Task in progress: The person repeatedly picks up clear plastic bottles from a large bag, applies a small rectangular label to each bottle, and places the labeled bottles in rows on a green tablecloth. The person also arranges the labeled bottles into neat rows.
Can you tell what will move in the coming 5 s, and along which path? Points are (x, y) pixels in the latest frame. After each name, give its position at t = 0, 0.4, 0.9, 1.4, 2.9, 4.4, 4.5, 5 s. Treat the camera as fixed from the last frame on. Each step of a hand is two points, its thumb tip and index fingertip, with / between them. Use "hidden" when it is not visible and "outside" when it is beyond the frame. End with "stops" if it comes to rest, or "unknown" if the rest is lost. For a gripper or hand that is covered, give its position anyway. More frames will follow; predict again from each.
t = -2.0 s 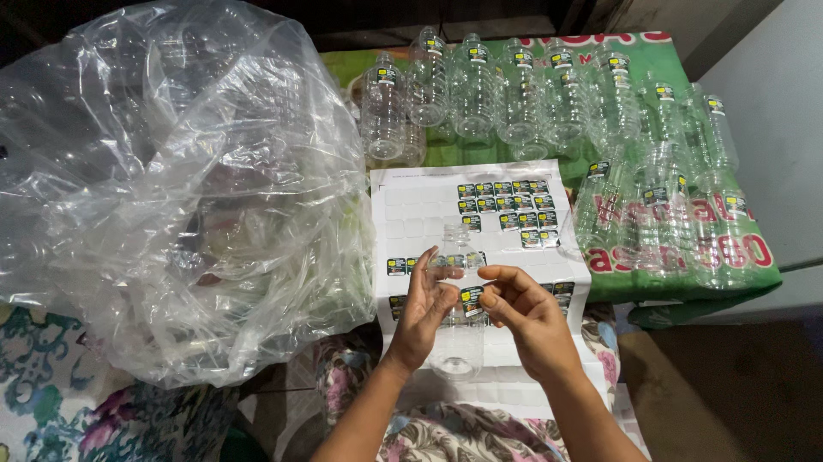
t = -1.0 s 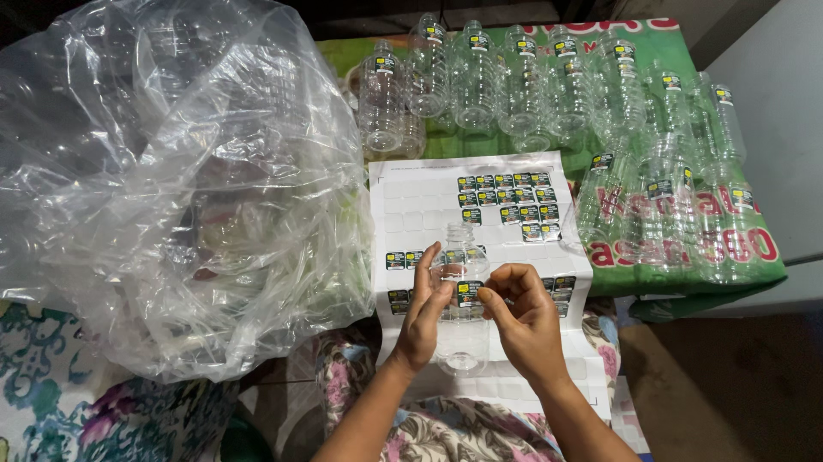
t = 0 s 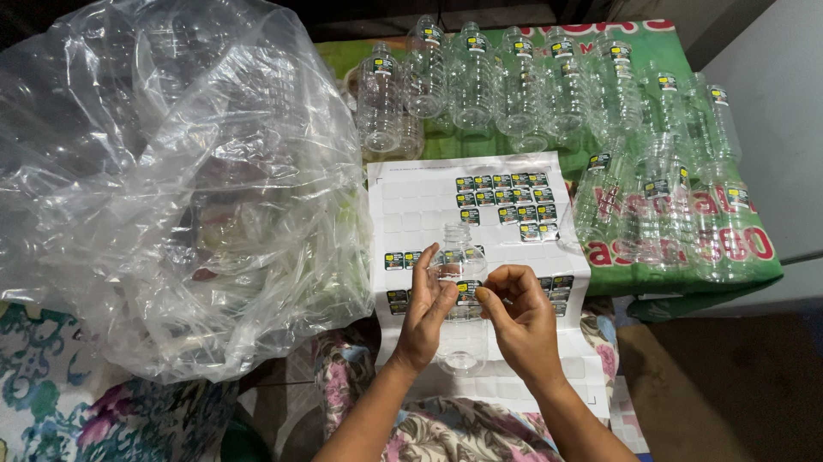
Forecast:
clear plastic bottle: (459, 296) (459, 296) (455, 296) (462, 300) (555, 93) (559, 60) stops
small black and yellow label: (468, 291) (467, 291) (464, 290) (468, 292) (560, 72) (554, 14) stops
left hand: (451, 288)/(437, 245) (448, 285)/(437, 245) (447, 282)/(432, 244) (448, 283)/(438, 247) (459, 225)/(440, 199) (432, 218)/(428, 204) (424, 228)/(420, 210) (275, 253)/(256, 231)
right hand: (481, 291)/(489, 281) (481, 292)/(489, 280) (498, 281)/(495, 270) (488, 282)/(493, 268) (548, 134)/(585, 118) (448, 219)/(452, 203) (426, 234)/(425, 221) (313, 261)/(295, 252)

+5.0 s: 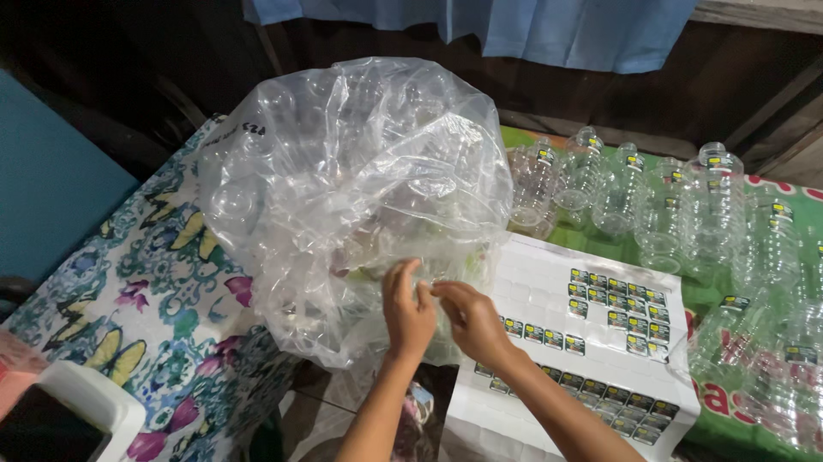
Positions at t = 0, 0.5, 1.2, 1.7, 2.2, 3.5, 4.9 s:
clear plastic bottle: hidden hidden (464, 284) (563, 356) (586, 378) (580, 405) (533, 314)
left hand: (421, 284)/(416, 261) (444, 303)/(432, 284) (463, 298)/(426, 255) (567, 394)/(551, 321) (570, 360)/(582, 342) (588, 399)/(575, 347) (535, 304)/(525, 287)
right hand: (446, 302)/(436, 289) (431, 243)/(430, 242) (489, 294)/(486, 274) (621, 318)/(619, 300) (601, 385)/(628, 338) (599, 382)/(610, 349) (587, 322)/(598, 315)

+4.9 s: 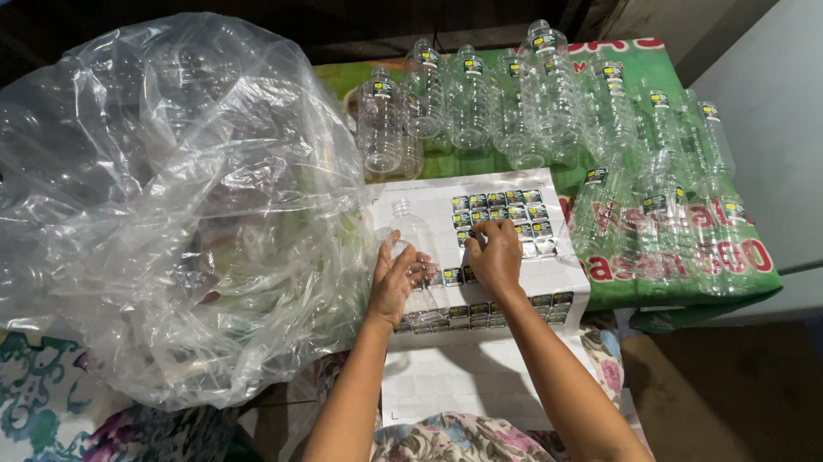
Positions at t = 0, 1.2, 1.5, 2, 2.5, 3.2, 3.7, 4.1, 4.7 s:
clear plastic bottle: (414, 257) (510, 234) stops
left hand: (409, 249)/(401, 231) (469, 280)/(475, 262) (467, 281)/(481, 265) (465, 279)/(480, 261) (464, 280)/(478, 266) (467, 281)/(478, 264) (467, 280)/(478, 263) (469, 280)/(477, 260) (474, 278)/(479, 268)
right hand: (469, 241)/(475, 231) (498, 239)/(543, 205) stops

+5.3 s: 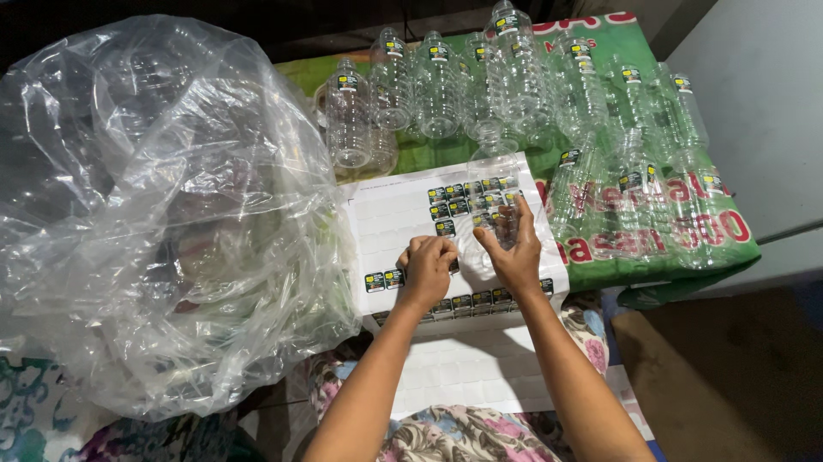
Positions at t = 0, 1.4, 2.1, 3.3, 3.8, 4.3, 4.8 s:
clear plastic bottle: (487, 225) (418, 320) (427, 328) (435, 325) stops
small black and yellow label: hidden hidden (466, 294) (455, 317) (449, 318) stops
left hand: (454, 254)/(455, 256) (408, 320)/(430, 302) (421, 329)/(445, 303) (425, 316)/(424, 278) (426, 312)/(423, 273) stops
right hand: (476, 230)/(516, 196) (468, 287)/(464, 272) (474, 294)/(472, 282) (475, 314)/(474, 292) (471, 316)/(474, 297) stops

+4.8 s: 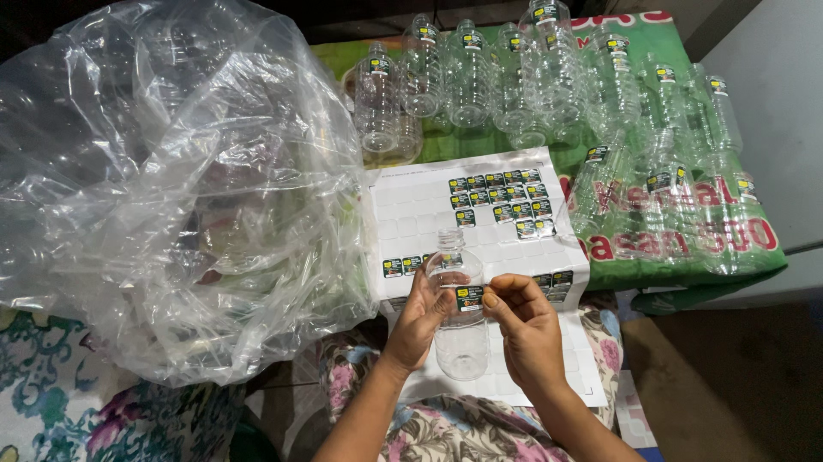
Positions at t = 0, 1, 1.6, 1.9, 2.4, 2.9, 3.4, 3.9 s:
clear plastic bottle: (458, 307) (454, 305) (456, 305) (460, 309) (461, 310) (444, 283) (462, 185) (452, 64)
small black and yellow label: (469, 298) (464, 296) (465, 295) (470, 299) (469, 298) (439, 259) (465, 154) (459, 19)
left hand: (450, 291)/(445, 254) (447, 289)/(441, 255) (447, 290)/(443, 258) (453, 293)/(450, 259) (451, 290)/(452, 258) (418, 266)/(426, 243) (430, 222)/(412, 196) (437, 228)/(421, 208)
right hand: (491, 299)/(496, 283) (491, 298)/(493, 284) (494, 294)/(498, 281) (489, 293)/(494, 272) (487, 289)/(491, 272) (477, 303)/(480, 267) (491, 230)/(489, 210) (455, 91)/(475, 94)

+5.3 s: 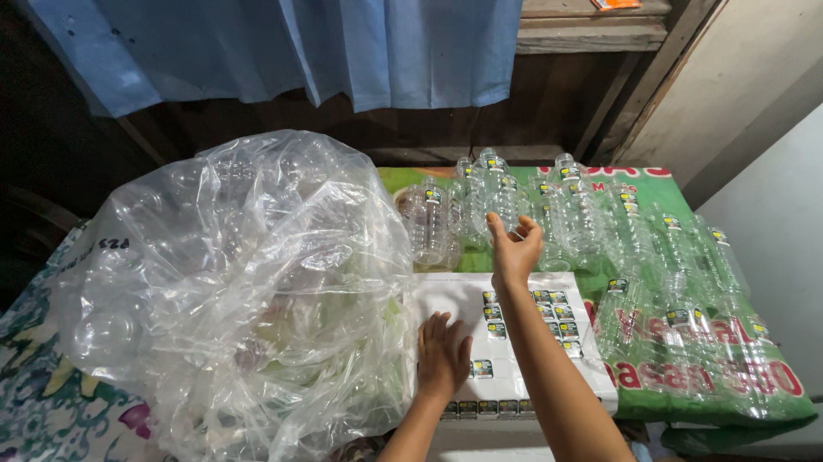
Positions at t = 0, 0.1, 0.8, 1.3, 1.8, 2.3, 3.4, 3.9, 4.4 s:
clear plastic bottle: hidden hidden hidden hidden hidden (382, 318) (445, 343) (433, 347) (507, 335)
left hand: (468, 338)/(459, 322) (468, 336)/(459, 320) (380, 359)/(385, 352) (291, 300)/(284, 281) (298, 293)/(293, 275) (399, 363)/(366, 289) (444, 338)/(447, 333) (435, 341)/(436, 336) (515, 332)/(509, 315)
right hand: (491, 217)/(518, 218) (493, 219)/(521, 219) (414, 332)/(410, 325) (310, 319)/(299, 295) (313, 305)/(307, 289) (407, 309)/(408, 286) (565, 346)/(565, 333) (575, 355)/(583, 333) (634, 367)/(691, 351)

